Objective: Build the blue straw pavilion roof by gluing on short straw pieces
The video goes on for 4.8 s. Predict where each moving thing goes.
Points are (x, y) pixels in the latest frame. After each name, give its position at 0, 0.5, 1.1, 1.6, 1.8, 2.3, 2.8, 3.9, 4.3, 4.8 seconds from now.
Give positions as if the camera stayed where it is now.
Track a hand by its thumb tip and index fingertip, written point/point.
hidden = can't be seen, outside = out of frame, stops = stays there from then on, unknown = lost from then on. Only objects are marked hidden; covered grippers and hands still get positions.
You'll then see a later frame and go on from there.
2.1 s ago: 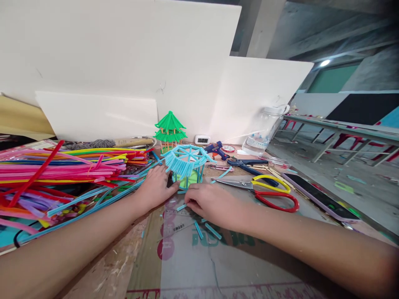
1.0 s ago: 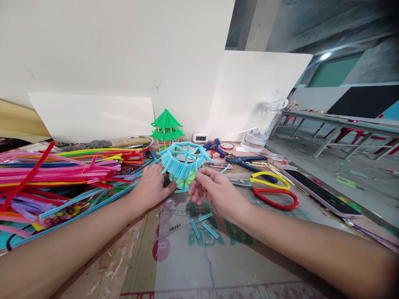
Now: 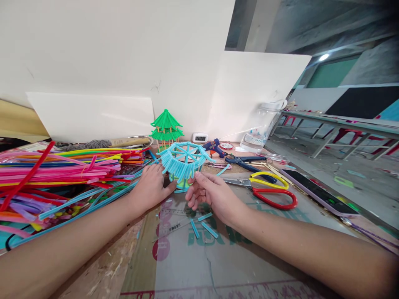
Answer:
right hand: (195, 171)/(192, 184) (191, 172)/(192, 182) (196, 173)/(200, 180) (191, 182)/(192, 165) (190, 182)/(191, 166) (188, 185)/(190, 162) (187, 181)/(192, 165) (189, 178)/(193, 162) (200, 178)/(196, 160) (193, 180)/(193, 161)

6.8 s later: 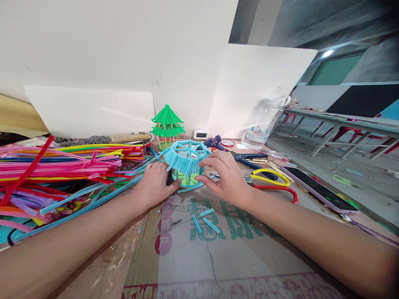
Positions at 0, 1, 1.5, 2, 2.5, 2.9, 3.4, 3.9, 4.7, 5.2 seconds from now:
right hand: (198, 176)/(200, 166) (192, 159)/(192, 162) (193, 158)/(192, 160) (202, 154)/(193, 156) (203, 158)/(190, 158) (203, 156)/(194, 157) (200, 174)/(191, 156) (193, 180)/(192, 154) (190, 177)/(192, 157) (192, 182)/(188, 155)

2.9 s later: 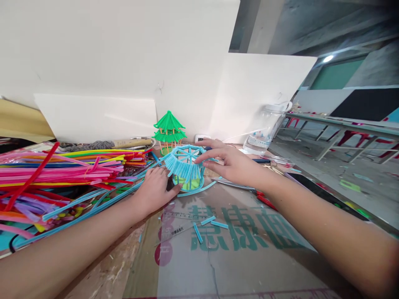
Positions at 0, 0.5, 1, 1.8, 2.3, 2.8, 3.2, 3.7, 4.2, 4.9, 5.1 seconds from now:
right hand: (204, 163)/(195, 164) (201, 180)/(192, 163) (194, 187)/(193, 161) (191, 184)/(193, 164) (193, 189)/(189, 161) (208, 159)/(209, 159) (194, 181)/(193, 158) (214, 158)/(214, 156) (189, 179)/(193, 159) (196, 168)/(197, 154) (213, 148)/(213, 151)

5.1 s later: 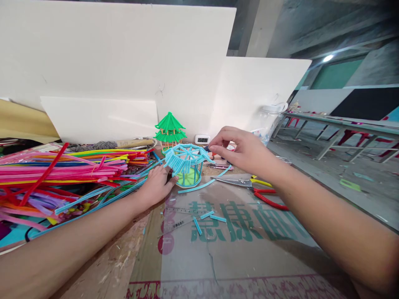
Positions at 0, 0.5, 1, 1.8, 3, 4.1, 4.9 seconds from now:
dark blue hot glue gun: (209, 149) (209, 149) (209, 149) (209, 149) (209, 149) (209, 149) (219, 119)
left hand: (177, 177)/(174, 173) (178, 178)/(173, 175) (177, 177)/(173, 175) (182, 179)/(177, 170) (173, 178)/(178, 174) (178, 180)/(180, 168) (179, 182)/(182, 170)
right hand: (211, 147)/(211, 150) (207, 184)/(205, 187) (233, 164)/(235, 167) (237, 163)/(235, 166) (236, 164)/(235, 168) (238, 153)/(238, 150) (218, 142)/(219, 148)

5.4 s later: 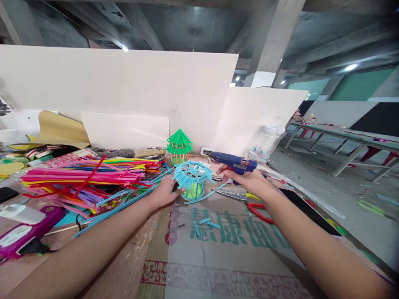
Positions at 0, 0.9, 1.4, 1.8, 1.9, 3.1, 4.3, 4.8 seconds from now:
dark blue hot glue gun: (233, 161) (224, 182) stops
left hand: (185, 189)/(185, 183) (185, 189)/(181, 186) (185, 190)/(180, 186) (185, 190)/(180, 186) (185, 190)/(179, 187) stops
right hand: (223, 170)/(220, 172) (217, 187)/(221, 192) (216, 189)/(216, 188) (216, 188)/(217, 189) (216, 189)/(216, 189) (215, 186)/(215, 181) (215, 188)/(216, 187) (216, 187)/(216, 184)

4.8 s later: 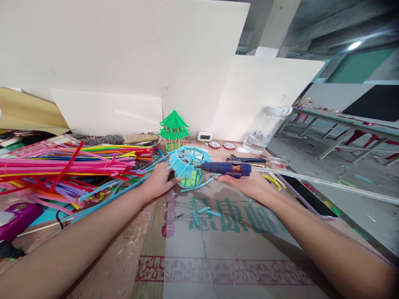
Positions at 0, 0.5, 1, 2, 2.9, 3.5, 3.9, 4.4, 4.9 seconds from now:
short blue straw piece: (214, 213) (214, 213) (214, 213) (214, 213) (214, 213) (214, 213) (213, 215) (200, 170) (202, 171)
dark blue hot glue gun: (226, 169) (225, 169) (225, 169) (225, 170) (210, 141) (211, 146) stops
right hand: (217, 175)/(218, 172) (218, 174)/(218, 172) (217, 176)/(220, 176) (217, 179)/(215, 174) (212, 147)/(213, 145) (224, 159)/(224, 156) (214, 218)/(217, 220) (202, 174)/(202, 171) (202, 174)/(201, 181)

